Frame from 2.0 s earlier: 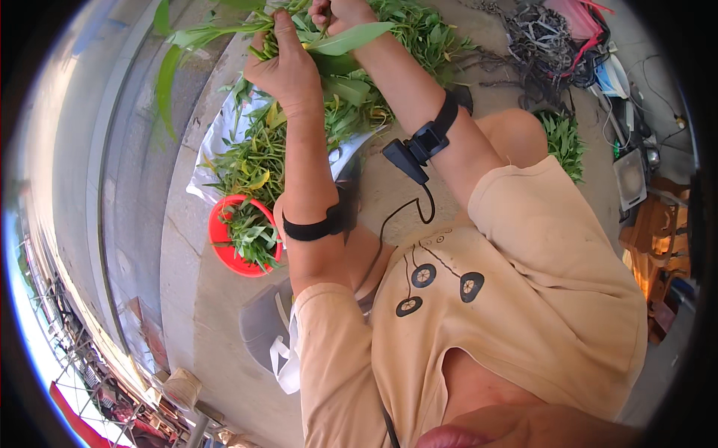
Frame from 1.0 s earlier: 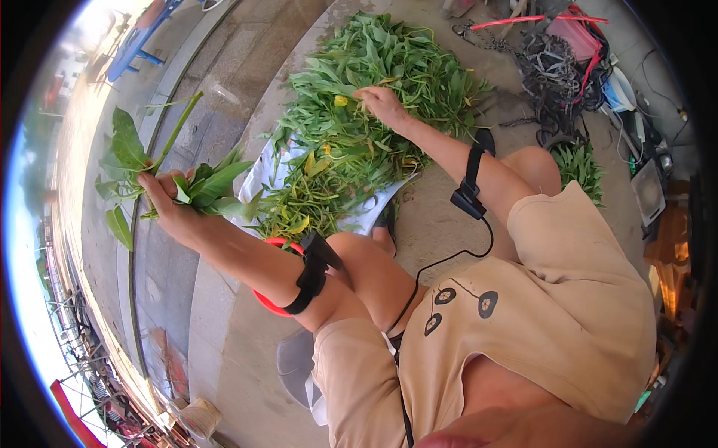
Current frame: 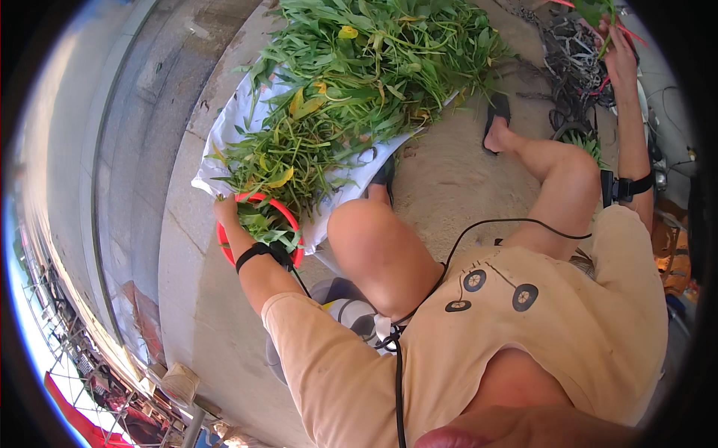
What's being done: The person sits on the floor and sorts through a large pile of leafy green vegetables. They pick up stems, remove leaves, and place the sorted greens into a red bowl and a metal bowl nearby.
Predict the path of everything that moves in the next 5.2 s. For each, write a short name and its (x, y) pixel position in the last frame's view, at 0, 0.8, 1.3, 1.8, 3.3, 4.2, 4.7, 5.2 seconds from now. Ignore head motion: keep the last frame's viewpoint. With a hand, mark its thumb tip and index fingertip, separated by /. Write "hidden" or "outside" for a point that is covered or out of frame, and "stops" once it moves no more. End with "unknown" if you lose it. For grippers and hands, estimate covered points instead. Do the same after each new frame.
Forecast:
bunch of broad green leaves: (258, 222) (253, 175) (217, 208) (241, 246) hidden hidden hidden hidden
leafy water spinach shoot: (595, 13) (575, 180) (561, 168) hidden hidden hidden hidden hidden
long water spinach stem with pointed leaves: hidden hidden hidden hidden outside outside (125, 152) (177, 92)
left hand: (229, 191)/(222, 193) (265, 139)/(251, 142) (211, 174)/(214, 182) (204, 226)/(216, 230) (313, 33)/(313, 35) (254, 18)/(265, 14) (202, 150)/(219, 133) (244, 120)/(260, 99)
right hand: (613, 31)/(605, 19) (575, 194)/(578, 193) (545, 184)/(546, 175) (569, 144)/(570, 140) (416, 11)/(404, 3) (353, 50)/(340, 52) (309, 115)/(304, 104) (365, 111)/(356, 98)

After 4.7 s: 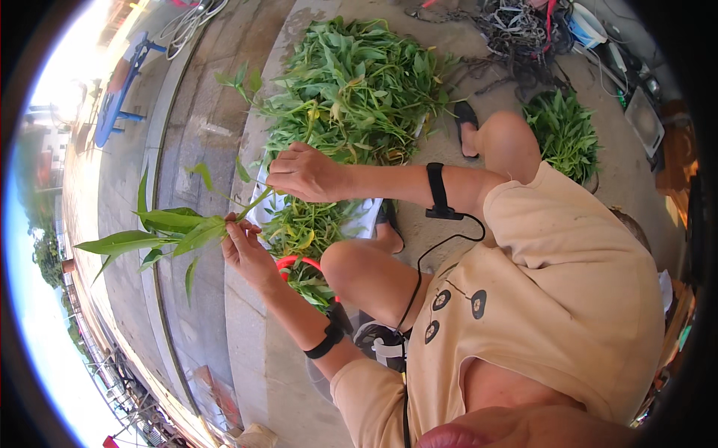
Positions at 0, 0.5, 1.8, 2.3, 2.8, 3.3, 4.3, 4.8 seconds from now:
long water spinach stem with pointed leaves: (185, 230) (205, 196) (208, 146) (196, 176) (206, 173) (147, 252) (321, 38) (352, 46)
left hand: (227, 224)/(235, 213) (245, 203)/(251, 189) (229, 156)/(238, 146) (217, 181)/(222, 171) (237, 169)/(242, 158) (174, 240)/(175, 228) (262, 106)/(253, 97) (329, 81)/(318, 72)
right hand: (281, 190)/(275, 185) (309, 176)/(298, 171) (338, 92)/(342, 106) (335, 87)/(324, 82) (291, 136)/(298, 145) (280, 159)/(278, 167) (386, 49)/(376, 45) (400, 43)/(383, 59)

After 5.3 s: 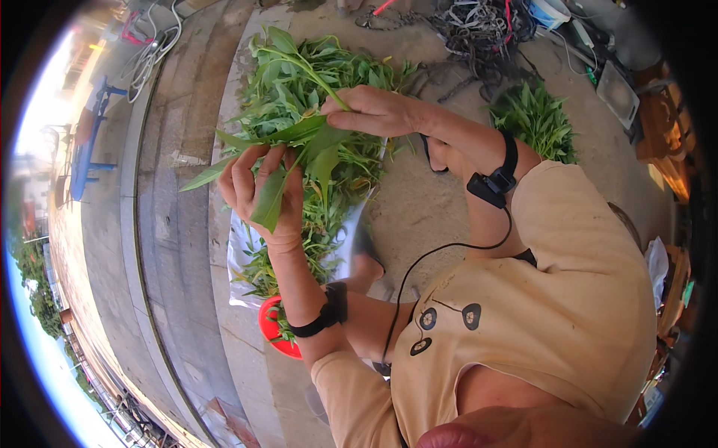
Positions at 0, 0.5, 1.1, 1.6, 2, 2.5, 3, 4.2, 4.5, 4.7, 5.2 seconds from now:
long water spinach stem with pointed leaves: (292, 134) (284, 142) (281, 153) (285, 150) (328, 101) (303, 107) (307, 83) (269, 86) (534, 24) (541, 116) (531, 118)
small sprig of plucked leaves: (269, 199) (244, 199) (209, 201) (280, 216) (264, 213) (264, 202) (263, 189) (230, 187) (190, 224) (192, 265) (212, 323)
left hand: (290, 156)/(281, 143) (279, 151)/(265, 143) (186, 209)/(189, 206) (251, 167)/(257, 162) (230, 174)/(232, 162) (275, 146)/(276, 144) (270, 152)/(262, 144) (203, 159)/(206, 161) (169, 225)/(173, 217) (172, 265)/(176, 257) (200, 316)/(202, 312)
right hand: (331, 124)/(326, 121) (319, 143)/(314, 128) (332, 145)/(330, 135) (336, 141)/(337, 137) (347, 97)/(349, 75) (308, 134)/(311, 134) (320, 103)/(320, 112) (327, 90)/(334, 82) (548, 57)/(549, 49) (534, 129)/(536, 127) (533, 128)/(548, 121)

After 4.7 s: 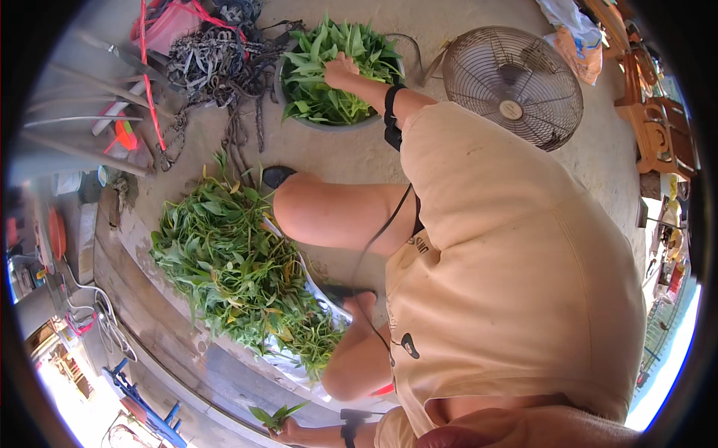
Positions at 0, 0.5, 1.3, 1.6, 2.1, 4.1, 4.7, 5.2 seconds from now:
small sprig of plucked leaves: (275, 418) (325, 428) hidden hidden hidden hidden hidden hidden
left hand: (266, 430)/(263, 424) (315, 432)/(313, 429) (378, 419)/(384, 408) (293, 436)/(294, 422) (227, 420)/(229, 410) (274, 308)/(271, 301) unknown
right hand: (331, 77)/(333, 71) (334, 71)/(337, 48) (269, 29)/(263, 22) (196, 315)/(195, 310) outside (330, 406)/(308, 410) (80, 229)/(71, 198) (326, 95)/(330, 89)

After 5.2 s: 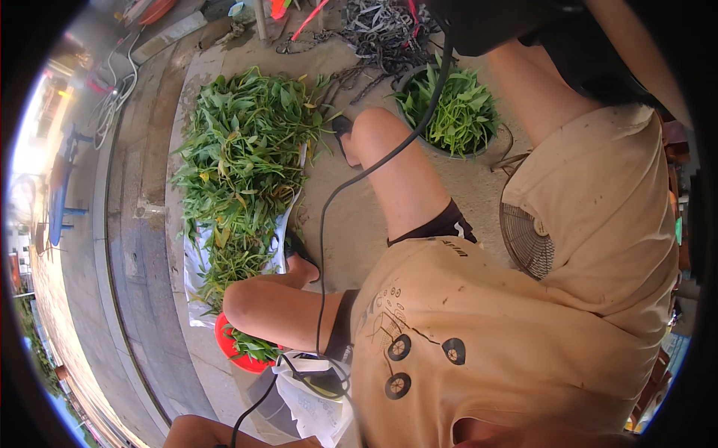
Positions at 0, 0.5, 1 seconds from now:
right hand: (436, 105)/(441, 105) outside (235, 171)/(242, 170)

